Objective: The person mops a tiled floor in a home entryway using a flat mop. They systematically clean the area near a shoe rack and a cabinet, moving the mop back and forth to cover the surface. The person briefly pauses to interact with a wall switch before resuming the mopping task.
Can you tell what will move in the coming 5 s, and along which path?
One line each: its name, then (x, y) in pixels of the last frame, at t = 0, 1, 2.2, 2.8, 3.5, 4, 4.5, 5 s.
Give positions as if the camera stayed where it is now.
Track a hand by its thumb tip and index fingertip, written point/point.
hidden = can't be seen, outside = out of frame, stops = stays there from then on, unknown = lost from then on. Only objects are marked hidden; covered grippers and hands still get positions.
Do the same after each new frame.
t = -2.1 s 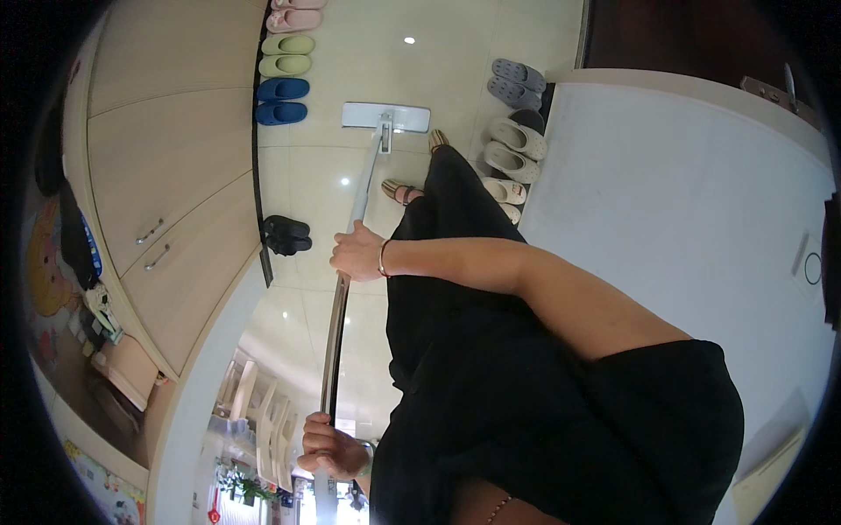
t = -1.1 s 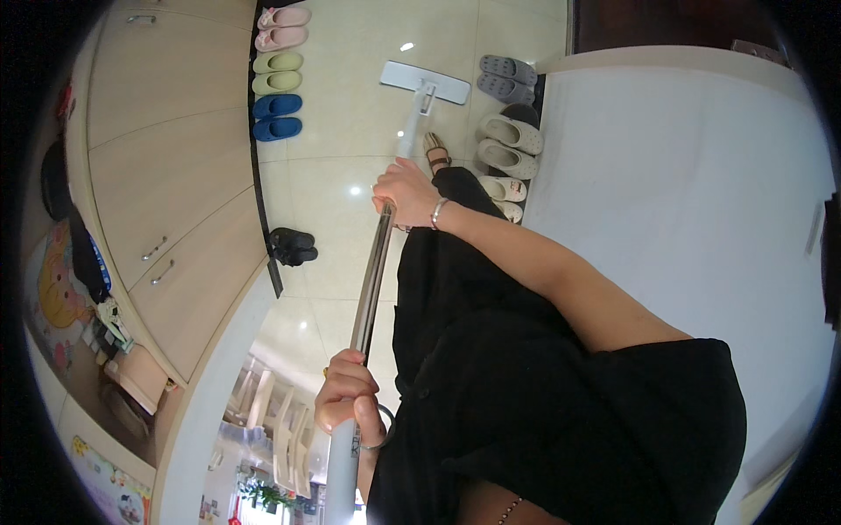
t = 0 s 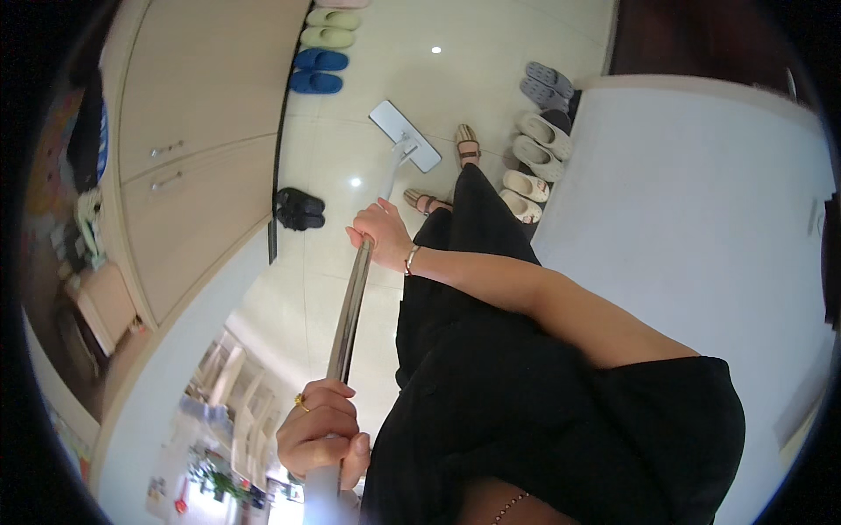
flat mop with metal pole: (361, 262) (391, 147) (304, 295) (333, 325) (313, 308) (367, 355) (314, 326) (316, 311)
left hand: (375, 431)/(348, 447) (447, 301)/(416, 336) (316, 412)/(327, 422) (336, 456)/(350, 463) (325, 416)/(339, 423) (352, 476)/(371, 484) (325, 446)/(340, 451) (331, 418)/(347, 419)
right hand: (355, 238)/(361, 243) (385, 140)/(405, 132) (320, 260)/(321, 260) (358, 284)/(359, 281) (329, 273)/(329, 270) (392, 314)/(394, 307) (334, 281)/(335, 276) (330, 273)/(331, 271)

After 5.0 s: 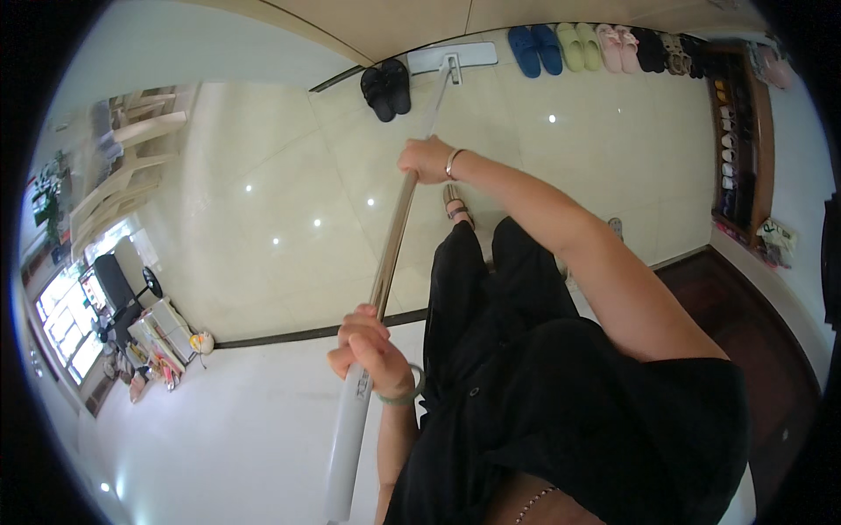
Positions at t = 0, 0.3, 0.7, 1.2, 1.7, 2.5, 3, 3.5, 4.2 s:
flat mop with metal pole: (403, 199) (416, 264) (420, 297) (410, 179) (412, 252) (410, 198) (406, 276) (400, 260) (432, 294)
left hand: (353, 334)/(364, 349) (360, 401)/(369, 418) (355, 459)/(355, 463) (369, 313)/(368, 333) (358, 391)/(359, 405) (373, 340)/(374, 353) (344, 420)/(347, 432) (313, 433)/(321, 439) (371, 433)/(362, 448)
right hand: (410, 175)/(412, 175) (426, 235)/(426, 234) (428, 268)/(432, 266) (417, 154)/(421, 153) (420, 222)/(424, 219) (413, 167)/(418, 165) (412, 246)/(415, 244) (407, 227)/(412, 224) (428, 261)/(431, 257)

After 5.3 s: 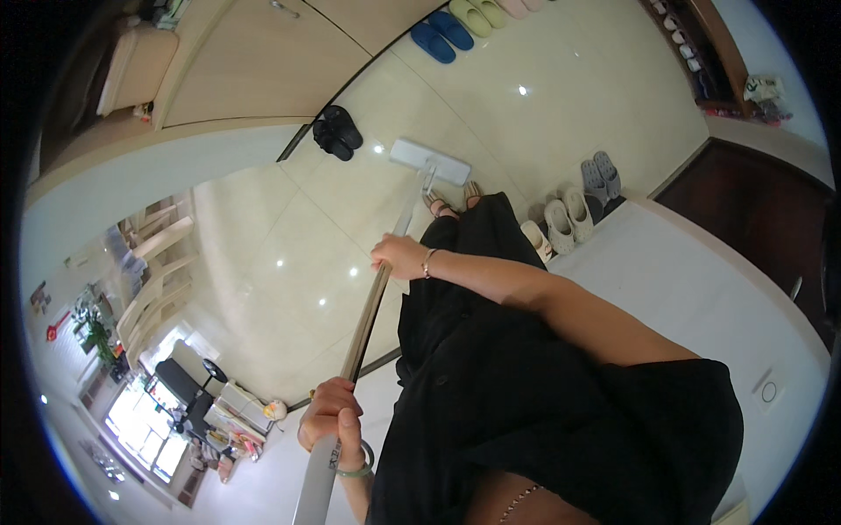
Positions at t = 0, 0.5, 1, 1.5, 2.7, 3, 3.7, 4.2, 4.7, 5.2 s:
flat mop with metal pole: (377, 289) (358, 256) (278, 243) (247, 248) (246, 243) (246, 242) (250, 246) (222, 263) (204, 234) (225, 294)
left hand: (351, 410)/(344, 424) (320, 385)/(301, 396) (211, 319)/(209, 331) (175, 319)/(170, 325) (165, 274)/(165, 288) (166, 277)/(164, 287) (178, 288)/(171, 294) (144, 321)/(145, 326) (142, 296)/(141, 308) (170, 357)/(173, 371)
right hand: (375, 269)/(383, 268) (381, 225)/(383, 224) (320, 223)/(321, 217) (301, 225)/(303, 222) (304, 225)/(311, 219) (304, 223)/(308, 220) (305, 224)/(310, 222) (274, 239)/(279, 237) (245, 210)/(246, 210) (255, 274)/(261, 273)

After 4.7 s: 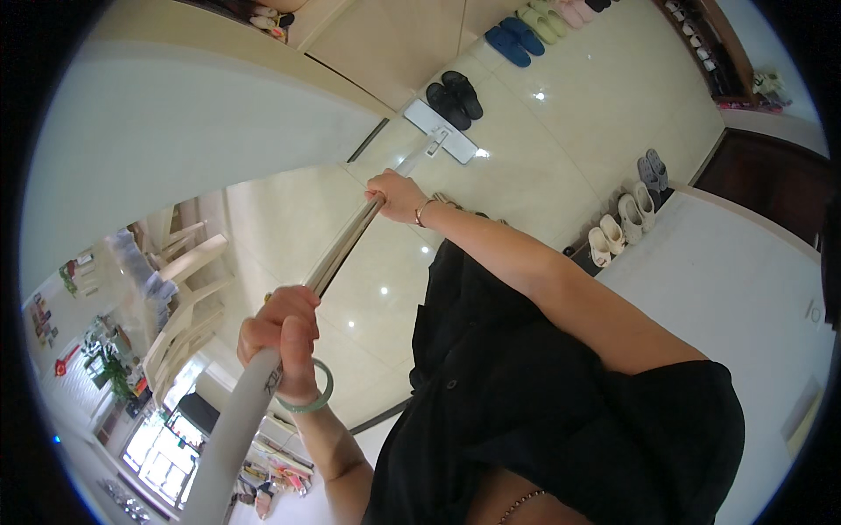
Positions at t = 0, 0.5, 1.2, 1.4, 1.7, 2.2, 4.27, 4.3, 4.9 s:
flat mop with metal pole: (361, 220) (394, 305) (589, 262) (579, 264) (493, 311) (445, 348) (583, 253) (581, 258) (447, 334)
left hand: (299, 319)/(289, 344) (373, 420)/(373, 441) (622, 338)/(616, 349) (606, 340)/(598, 350) (505, 429)/(487, 444) (484, 473)/(459, 477) (592, 320)/(585, 330) (590, 325)/(583, 335) (433, 461)/(415, 464)
right hand: (374, 201)/(376, 201) (390, 282)/(396, 280) (573, 229)/(571, 223) (561, 229)/(562, 224) (466, 276)/(474, 276) (421, 317)/(429, 315) (574, 223)/(571, 220) (572, 228)/(569, 225) (427, 303)/(427, 303)

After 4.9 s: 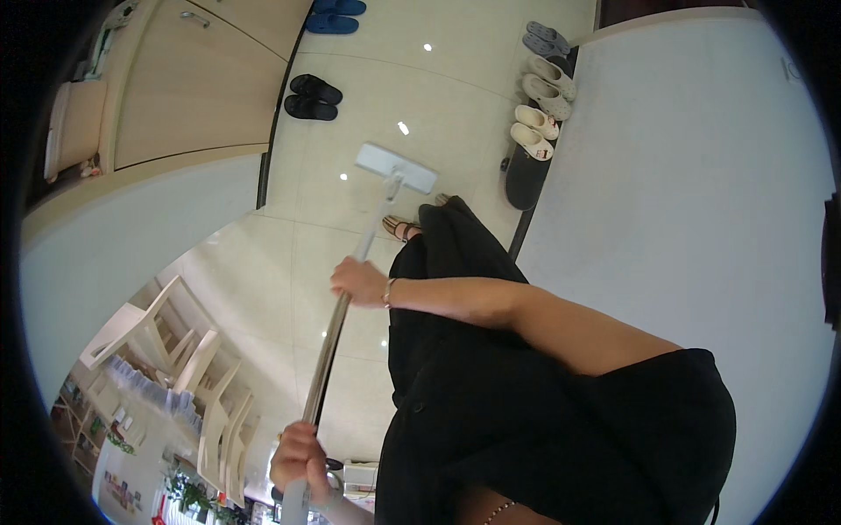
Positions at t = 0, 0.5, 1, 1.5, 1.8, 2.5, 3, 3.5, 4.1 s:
flat mop with metal pole: (338, 316) (387, 271) (488, 176) (470, 216) (395, 287) (428, 333) (475, 335) (441, 352) (315, 377)
left hand: (318, 460)/(316, 466) (393, 446)/(377, 449) (501, 270)/(485, 291) (471, 326)/(455, 344) (379, 429)/(372, 438) (423, 470)/(409, 470) (473, 449)/(459, 453) (431, 453)/(415, 462) (345, 491)/(331, 500)
right hand: (340, 293)/(341, 293) (385, 260)/(385, 257) (467, 172)/(469, 171) (454, 204)/(453, 202) (388, 264)/(386, 262) (419, 309)/(419, 306) (459, 307)/(458, 305) (429, 308)/(434, 313) (302, 336)/(314, 336)

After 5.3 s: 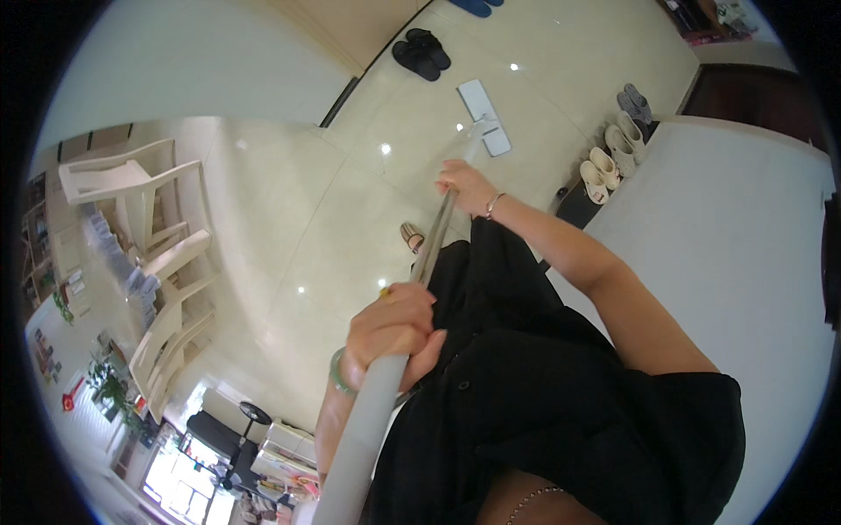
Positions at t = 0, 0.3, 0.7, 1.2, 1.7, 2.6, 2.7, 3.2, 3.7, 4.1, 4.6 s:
flat mop with metal pole: (442, 220) (342, 252) (315, 312) (322, 326) (480, 196) (319, 333) (329, 319) (494, 183) (482, 228) (345, 314) (399, 260)
left hand: (442, 330)/(416, 348) (329, 374)/(312, 391) (305, 424)/(298, 440) (313, 455)/(298, 454) (473, 270)/(454, 282) (289, 453)/(285, 456) (298, 451)/(291, 452) (496, 261)/(477, 272) (456, 311)/(442, 321) (304, 437)/(291, 443) (371, 412)/(345, 411)
right hand: (447, 192)/(444, 190) (362, 219)/(361, 217) (335, 284)/(333, 282) (345, 300)/(345, 299) (489, 167)/(488, 166) (335, 306)/(336, 306) (345, 297)/(345, 297) (497, 162)/(494, 160) (489, 203)/(488, 201) (354, 287)/(353, 285) (406, 242)/(404, 241)

